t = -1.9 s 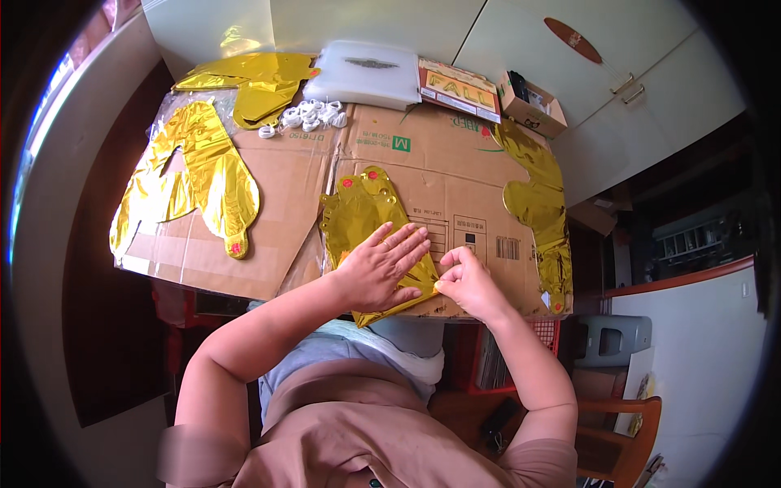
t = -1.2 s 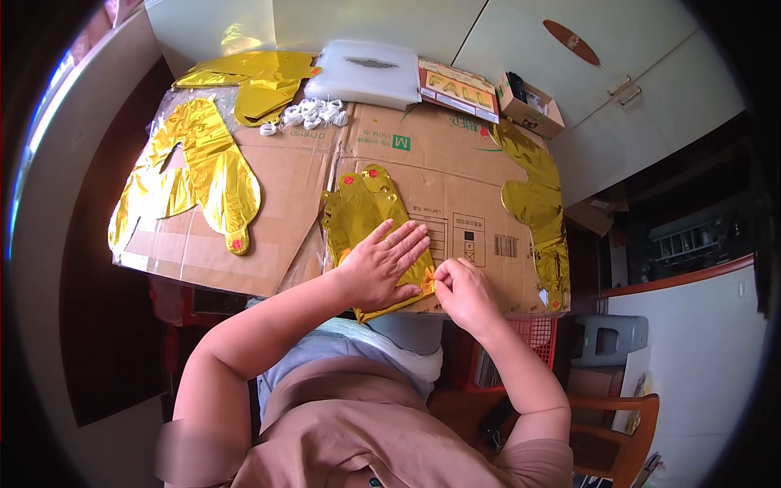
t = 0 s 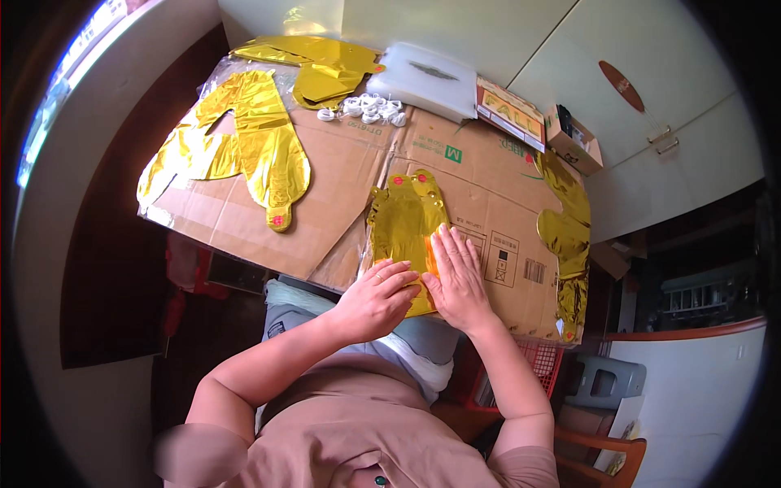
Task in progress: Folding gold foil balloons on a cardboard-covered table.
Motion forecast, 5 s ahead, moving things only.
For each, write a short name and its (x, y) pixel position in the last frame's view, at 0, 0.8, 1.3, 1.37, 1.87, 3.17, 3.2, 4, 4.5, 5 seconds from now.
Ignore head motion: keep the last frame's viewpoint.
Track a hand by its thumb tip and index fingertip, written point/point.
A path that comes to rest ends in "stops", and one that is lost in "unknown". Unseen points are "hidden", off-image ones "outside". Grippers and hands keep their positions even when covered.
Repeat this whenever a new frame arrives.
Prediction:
left hand: (407, 304)/(419, 289) (389, 326)/(406, 302) (361, 302)/(378, 286) (361, 302)/(378, 287) (375, 305)/(382, 289) (402, 296)/(419, 251) (401, 296)/(419, 252) (397, 287)/(409, 247) (400, 280)/(420, 267) (371, 270)/(383, 254)
right hand: (424, 276)/(437, 234) (422, 277)/(443, 233) (418, 273)/(446, 236) (418, 273)/(447, 237) (405, 284)/(434, 242) (449, 260)/(450, 264) (449, 260)/(449, 263) (446, 272)/(458, 255) (436, 278)/(456, 248) (436, 285)/(437, 254)

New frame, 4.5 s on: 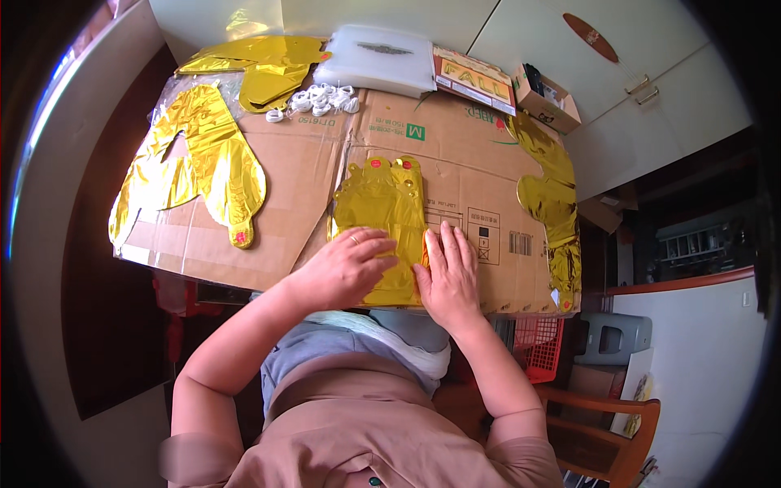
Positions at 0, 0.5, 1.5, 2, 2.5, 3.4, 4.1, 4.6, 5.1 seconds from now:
gold foil balloon stack: (381, 232) (378, 237) (389, 272) (389, 269) (398, 239) (407, 258) (407, 265) (404, 253) (409, 201)
left hand: (376, 276)/(395, 259) (344, 270)/(353, 252) (342, 299)/(353, 285) (353, 290)/(356, 280) (352, 256)/(354, 224) (353, 323)/(352, 310) (378, 325)/(379, 317) (376, 305)/(355, 259) (375, 235)/(357, 204)
right hand: (416, 266)/(432, 232) (416, 274)/(412, 242) (447, 305)/(443, 284) (435, 288)/(430, 279) (433, 273)/(441, 269) (457, 273)/(452, 260) (466, 286)/(454, 286) (445, 293)/(442, 275) (449, 228)/(453, 215)

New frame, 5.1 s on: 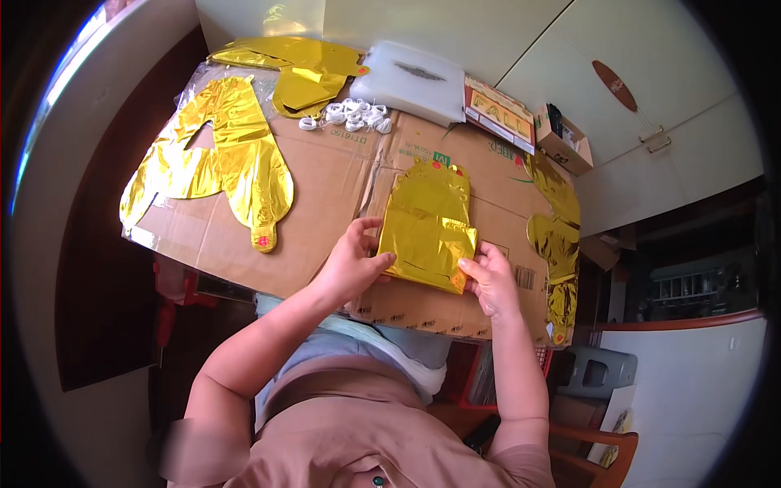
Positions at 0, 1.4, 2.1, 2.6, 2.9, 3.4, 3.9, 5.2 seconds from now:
gold foil balloon stack: (428, 227) (429, 263) (434, 250) (443, 234) stops
left hand: (394, 257)/(379, 223) (370, 288)/(394, 277) (399, 266)/(412, 252) (429, 217)/(440, 192) (448, 220)/(469, 202) (448, 229)/(463, 215) (465, 217)/(477, 210) (464, 215)/(482, 201)
right hand: (462, 258)/(466, 245) (468, 316)/(453, 301) (455, 276)/(464, 244) (469, 247)/(473, 219) (468, 244)/(471, 219) (466, 248)/(473, 224) (462, 253)/(469, 221) (457, 312)/(468, 283)

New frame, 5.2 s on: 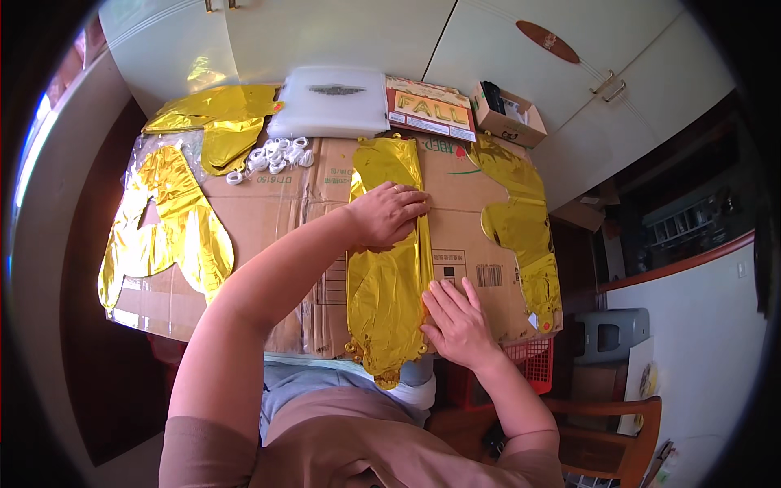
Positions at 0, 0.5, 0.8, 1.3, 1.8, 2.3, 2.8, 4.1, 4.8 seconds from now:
left hand: (410, 225)/(426, 205) (408, 224)/(426, 200) (405, 204)/(420, 184) (408, 179)/(419, 161) (410, 200)/(416, 171) (413, 185)/(422, 165) (418, 192)/(430, 163) (416, 216)/(425, 191) (417, 180)/(423, 161)
right hand: (424, 327)/(427, 295) (382, 286)/(404, 247) (381, 290)/(404, 248) unknown

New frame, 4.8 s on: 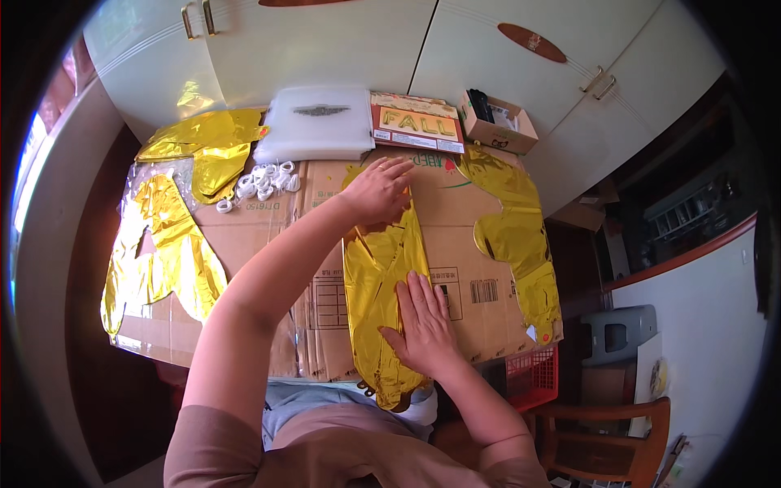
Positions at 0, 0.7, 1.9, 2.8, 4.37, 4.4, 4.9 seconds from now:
gold foil balloon stack: (386, 273) (392, 282) (390, 287) (392, 301) (380, 243) stops
left hand: (407, 198)/(413, 177) (407, 263)/(427, 239) (408, 264)/(415, 249) (408, 296)/(428, 286) (360, 283)/(349, 243) (357, 281)/(341, 236) (365, 293)/(371, 275)

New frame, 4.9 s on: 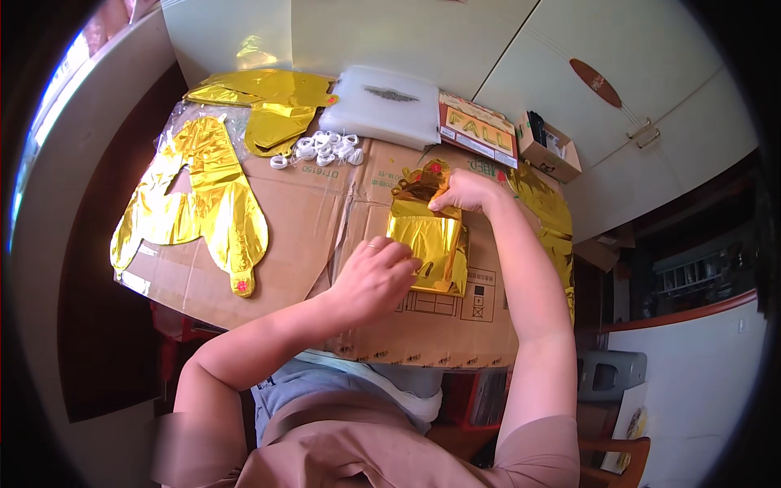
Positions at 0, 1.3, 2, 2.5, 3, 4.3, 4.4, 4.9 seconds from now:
left hand: (408, 278)/(418, 263) (421, 269)/(441, 244) (421, 268)/(436, 238) stops
right hand: (433, 210)/(437, 202) (433, 207)/(443, 202) (436, 228)/(442, 207) (432, 281)/(447, 242) (440, 281)/(462, 241) (464, 236)/(461, 234) (462, 242)/(461, 241) (469, 231)/(477, 225)

